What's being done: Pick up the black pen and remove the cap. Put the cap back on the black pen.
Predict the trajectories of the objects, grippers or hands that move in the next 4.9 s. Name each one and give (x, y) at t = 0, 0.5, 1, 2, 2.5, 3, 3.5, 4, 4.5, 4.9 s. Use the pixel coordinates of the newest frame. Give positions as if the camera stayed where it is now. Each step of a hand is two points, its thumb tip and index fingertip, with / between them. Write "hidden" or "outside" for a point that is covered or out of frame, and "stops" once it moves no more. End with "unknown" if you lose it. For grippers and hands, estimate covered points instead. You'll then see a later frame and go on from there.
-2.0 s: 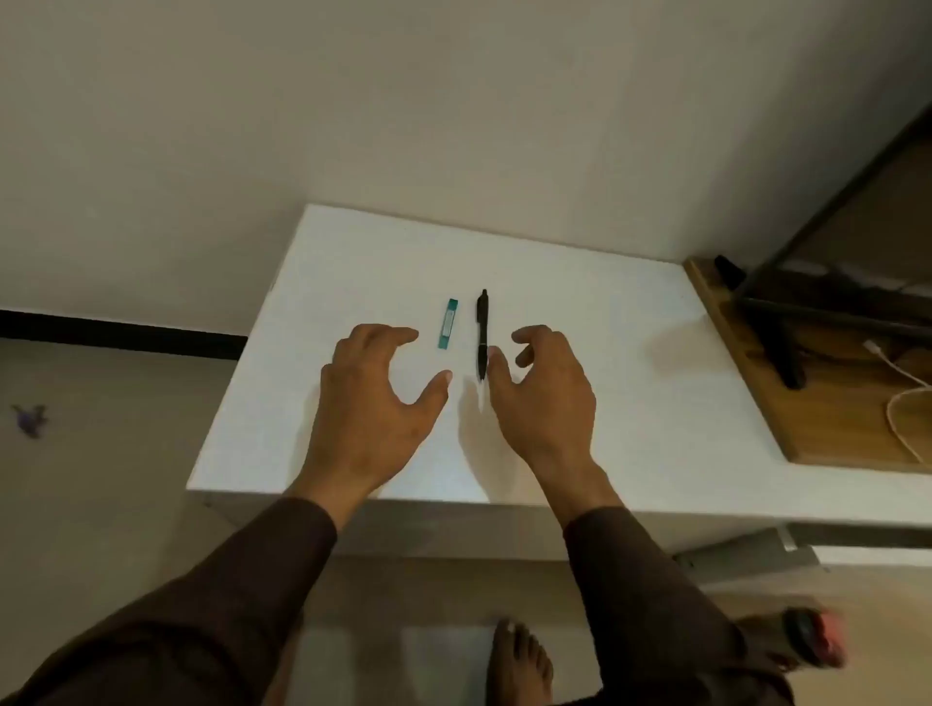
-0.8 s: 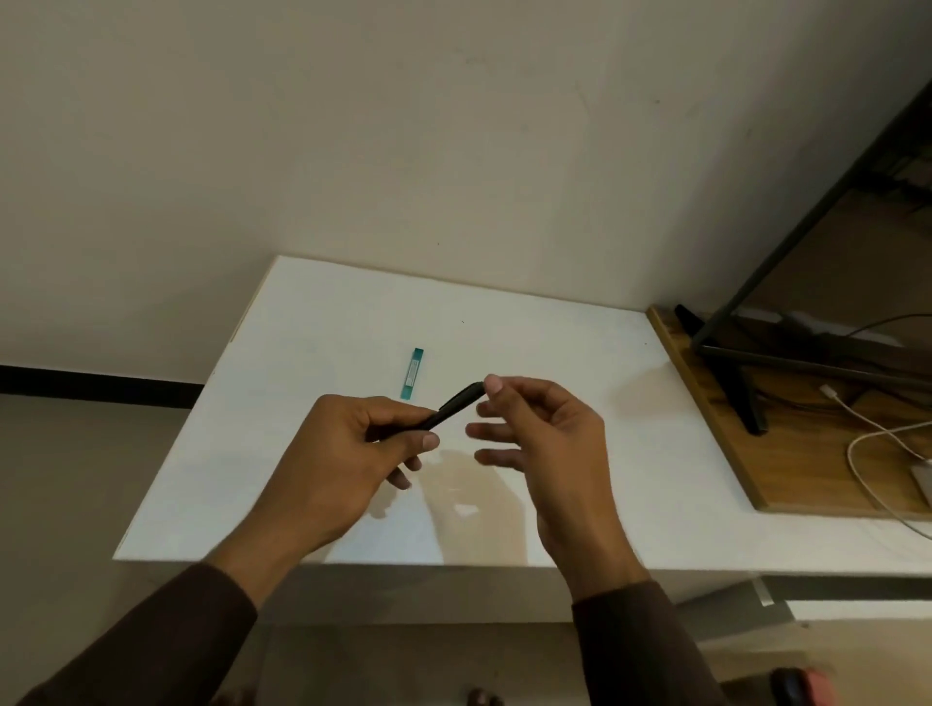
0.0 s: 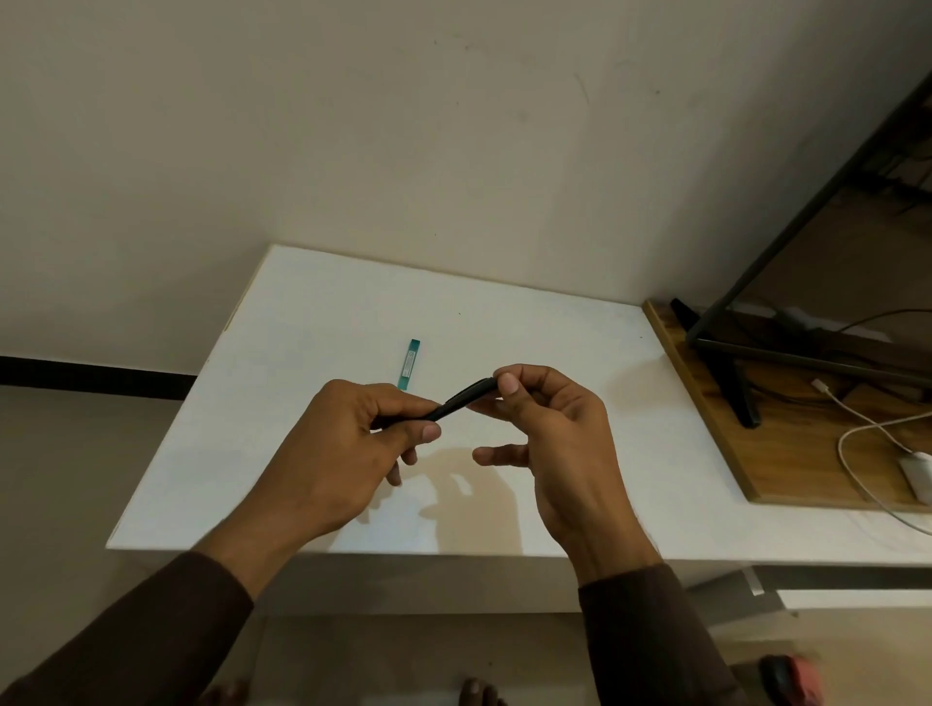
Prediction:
black mechanical pen: (430, 416) (424, 414) (417, 415) (421, 408) (412, 406) (410, 413) (417, 409) (421, 423) (519, 409) (513, 424)
small black pen cap: (499, 383) (547, 390) hidden hidden hidden (572, 414) stops
tiny pale eraser plug: hidden (490, 378) (479, 377) (485, 374) (538, 373) (544, 391) (551, 408) (558, 427) hidden hidden
left hand: (427, 418)/(447, 408) (421, 423)/(439, 409) (412, 423)/(426, 409) (414, 413)/(427, 399) (404, 413)/(418, 398) (408, 419)/(422, 406) (420, 418)/(426, 403) (426, 417)/(427, 414) (385, 388)/(387, 391) (382, 400)/(377, 396)
right hand: (507, 378)/(492, 380) (561, 382)/(549, 382) (576, 409)/(570, 424) (498, 371)/(481, 377) (550, 373)/(538, 376) (567, 417)/(565, 429) (569, 419)/(559, 425) (424, 436)/(421, 454) (512, 426)/(518, 445) (514, 439)/(527, 470)

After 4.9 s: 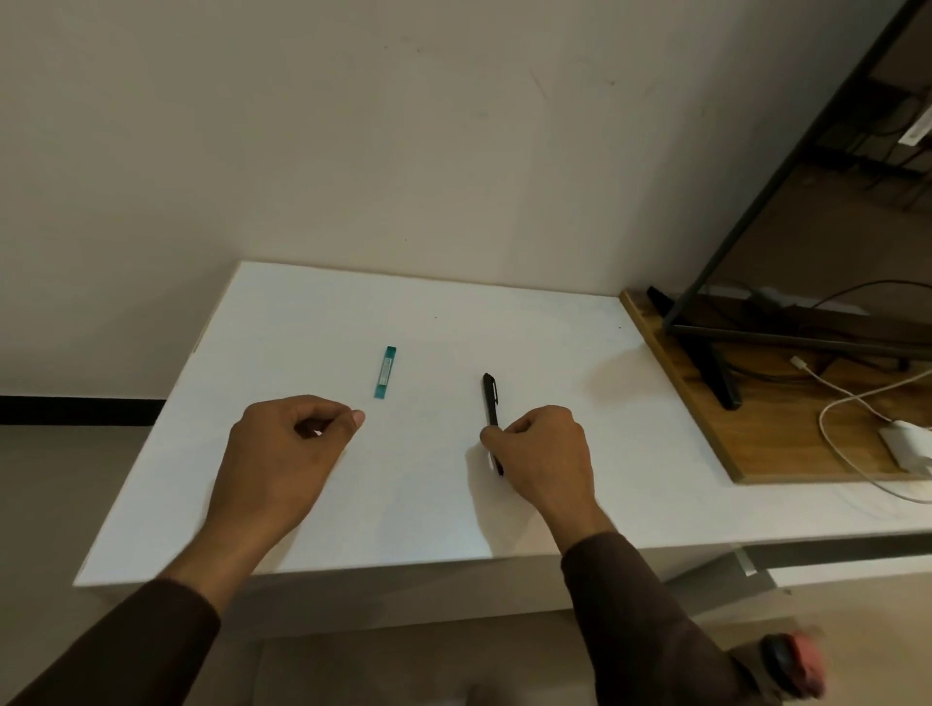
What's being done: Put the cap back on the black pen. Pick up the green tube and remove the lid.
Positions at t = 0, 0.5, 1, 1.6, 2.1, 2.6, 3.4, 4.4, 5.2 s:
black mechanical pen: (494, 424) (490, 391) stops
translucent green tube: (384, 373) (387, 368) (390, 366) (424, 431) (436, 443) (454, 436) (454, 413) (430, 413) (431, 411)
small green tube lid: (390, 351) (393, 350) (400, 347) (420, 386) (405, 410) (326, 444) hidden hidden hidden
left hand: (355, 409)/(351, 407) (395, 367)/(364, 369) (393, 366)/(382, 377) (388, 392)/(395, 394) (397, 391)/(404, 392) (322, 427)/(331, 432) (409, 417)/(428, 416) stops
right hand: (495, 438)/(509, 469) (502, 389)/(501, 418) (496, 379)/(488, 409) (430, 404)/(420, 403) (423, 413)/(410, 418) (442, 409)/(434, 406) (438, 408)/(426, 396) (442, 415)/(425, 402) (442, 415)/(429, 399)

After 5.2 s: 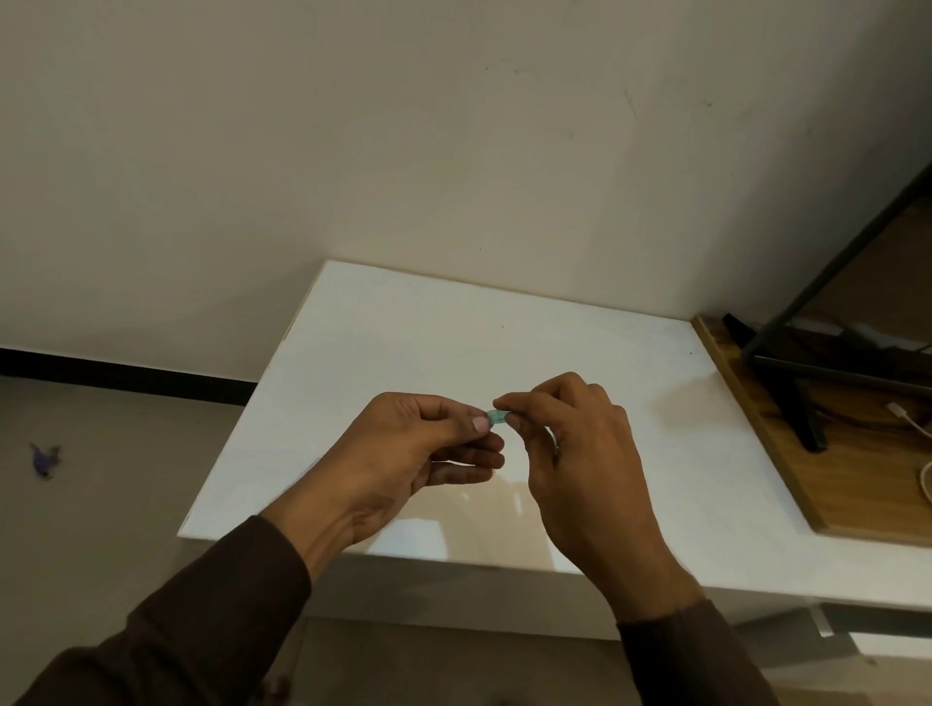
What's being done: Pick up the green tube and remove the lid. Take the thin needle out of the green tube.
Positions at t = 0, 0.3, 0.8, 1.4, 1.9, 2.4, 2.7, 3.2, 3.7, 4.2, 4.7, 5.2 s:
translucent green tube: (504, 418) (503, 417) (503, 414) (531, 422) (512, 428) (535, 420) (503, 407) (377, 377) (342, 381) (427, 405) (453, 403) (453, 401)
small green tube lid: hidden hidden hidden hidden hidden (393, 435) (393, 435) (393, 435) (422, 398) (455, 357) (477, 377) (477, 382)
thin needle-like lead: hidden hidden hidden (487, 401) (488, 392) (478, 381) (514, 453) (391, 417) (355, 421) (436, 447) (452, 455) (450, 453)
left hand: (484, 421)/(498, 423) (478, 425)/(493, 425) (478, 419)/(494, 419) (470, 392)/(481, 400) (469, 376)/(476, 376) (445, 358)/(452, 363) (490, 420)/(498, 424) (368, 382)/(375, 385) (332, 386)/(338, 397) (420, 413)/(424, 423) (437, 421)/(444, 428) (435, 418)/(440, 420)
right hand: (513, 423)/(502, 406) (519, 426)/(501, 408) (514, 420)/(503, 406) (515, 413)/(505, 401) (511, 418)/(506, 409) (542, 406)/(536, 395) (520, 392)/(517, 377) (472, 411)/(463, 404) (394, 423)/(386, 420) (467, 358)/(465, 346) (486, 376)/(477, 365) (487, 377)/(477, 367)

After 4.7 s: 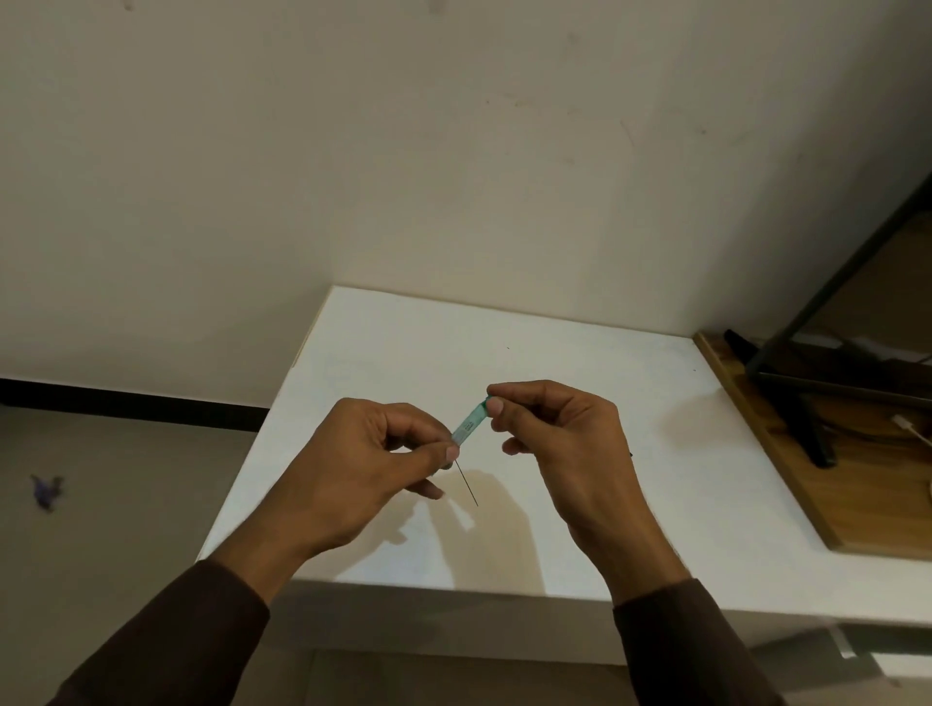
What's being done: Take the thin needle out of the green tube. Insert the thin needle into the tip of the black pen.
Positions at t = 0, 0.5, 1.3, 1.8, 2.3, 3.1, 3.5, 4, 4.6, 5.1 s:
black mechanical pen: (568, 453) (568, 453) (568, 453) (568, 453) (568, 453) (568, 453) (571, 462) (542, 498) (461, 474) (462, 472)
translucent green tube: (465, 429) (465, 427) (444, 427) (397, 435) (403, 425) stops
small green tube lid: (489, 403) (489, 408) (473, 402) (426, 413) (418, 410) stops
thin needle-like lead: (466, 482) (464, 479) (401, 475) (353, 454) (386, 470) (640, 442) (681, 443) (652, 413) (548, 387) (543, 390)
left hand: (449, 447)/(457, 454) (447, 445)/(452, 447) (388, 443)/(389, 454) (335, 416)/(332, 432) (371, 434)/(364, 445) (548, 455)/(543, 469) (579, 449)/(556, 452) (553, 468)/(555, 459) (477, 456)/(499, 441) (481, 452)/(503, 437)
right hand: (498, 402)/(489, 391) (498, 402)/(488, 393) (475, 405)/(470, 418) (426, 417)/(431, 429) (401, 444)/(397, 444) (638, 440)/(632, 435) (696, 429)/(706, 419) (660, 400)/(684, 389) (555, 383)/(580, 369) (548, 388)/(570, 371)

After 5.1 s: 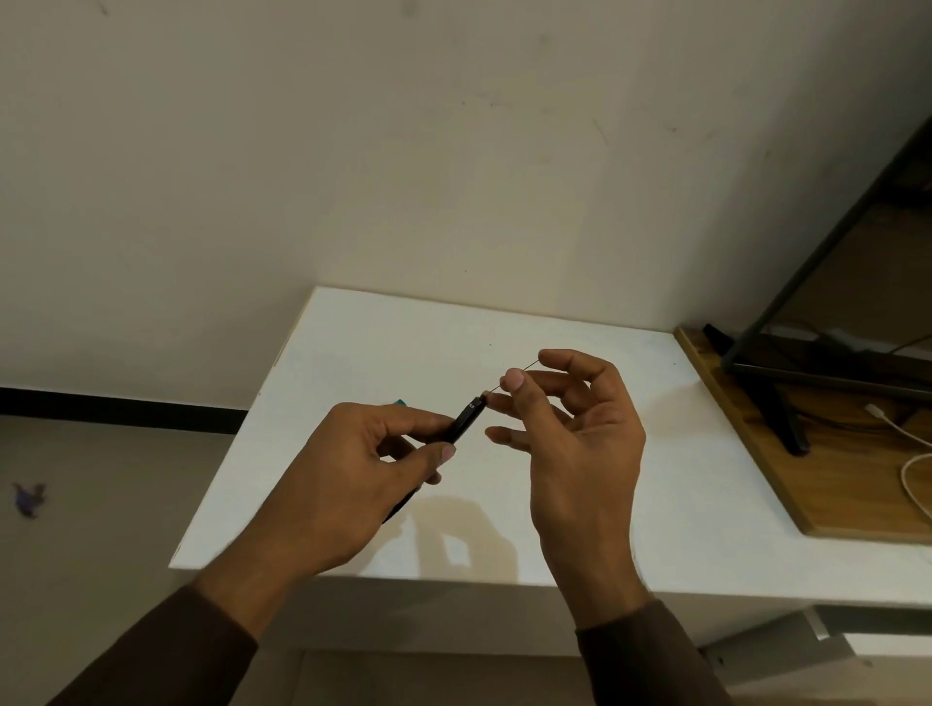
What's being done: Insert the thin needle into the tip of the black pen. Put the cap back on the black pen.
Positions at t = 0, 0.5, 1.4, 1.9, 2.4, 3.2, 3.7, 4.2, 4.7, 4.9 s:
tiny pale eraser plug: (591, 453) (591, 453) (591, 453) (591, 453) (591, 453) (591, 453) (549, 434) (484, 404) stops
thin needle-like lead: (513, 378) (508, 381) (494, 392) (489, 394) hidden hidden hidden hidden hidden hidden
left hand: (453, 442)/(472, 425) (449, 440)/(472, 426) (446, 444)/(470, 427) (444, 443)/(466, 429) (437, 440)/(461, 427) (451, 452)/(470, 443) (442, 452)/(460, 442) (436, 442)/(455, 424) (439, 441)/(463, 423) (440, 445)/(465, 428)
right hand: (517, 377)/(539, 359) (506, 383)/(525, 360) (511, 382)/(510, 379) (502, 385)/(497, 382) (493, 395)/(483, 387) (609, 454)/(605, 447) (594, 446)/(597, 451) (500, 395)/(489, 402) stops

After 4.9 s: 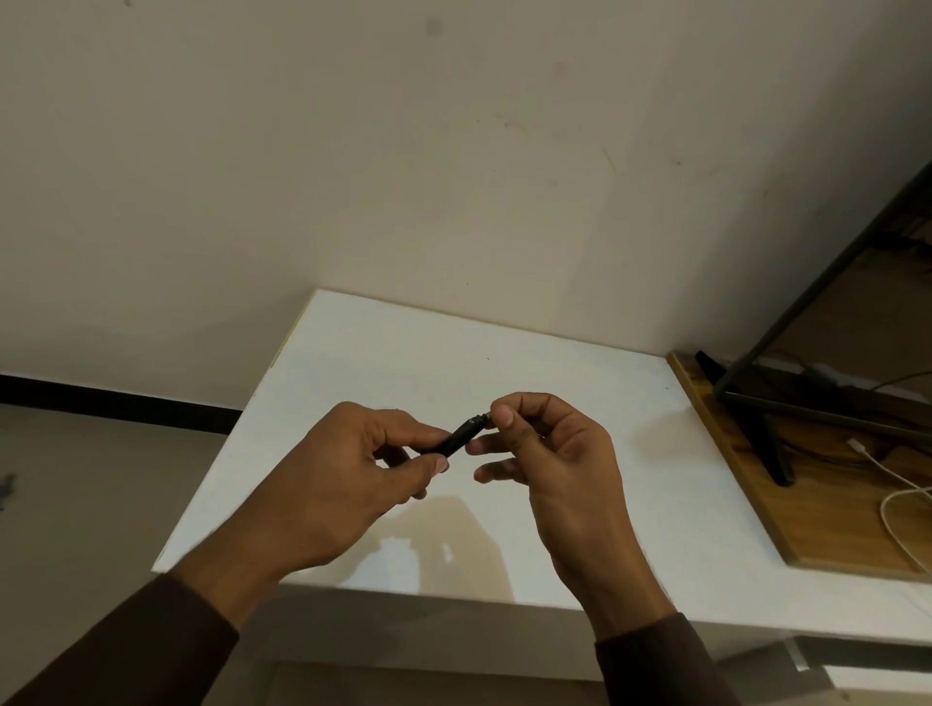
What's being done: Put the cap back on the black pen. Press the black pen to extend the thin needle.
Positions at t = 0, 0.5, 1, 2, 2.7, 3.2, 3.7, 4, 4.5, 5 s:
black mechanical pen: (431, 463) (432, 463) (442, 470) (407, 466) (431, 462) (432, 461) (431, 469) (432, 468) (454, 452) (571, 433)
small black pen cap: hidden hidden hidden hidden (494, 413) (489, 415) (496, 416) (492, 416) (519, 400) (636, 392)
tiny pale eraser plug: (491, 416) (489, 421) (497, 432) (464, 416) (485, 419) hidden hidden hidden hidden hidden
left hand: (440, 455)/(466, 439) (443, 456)/(470, 442) (448, 463)/(474, 453) (420, 456)/(436, 447) (438, 454)/(464, 439) (441, 452)/(465, 439) (442, 455)/(469, 447) (444, 451)/(471, 440) (437, 432)/(455, 408) (410, 428)/(428, 416)
right hand: (502, 412)/(489, 417) (499, 414)/(483, 421) (498, 437)/(481, 431) (549, 472)/(547, 480) (509, 410)/(499, 398) (500, 415)/(486, 402) (500, 405)/(459, 417) (493, 405)/(458, 418) (500, 398)/(466, 409) (638, 379)/(599, 400)

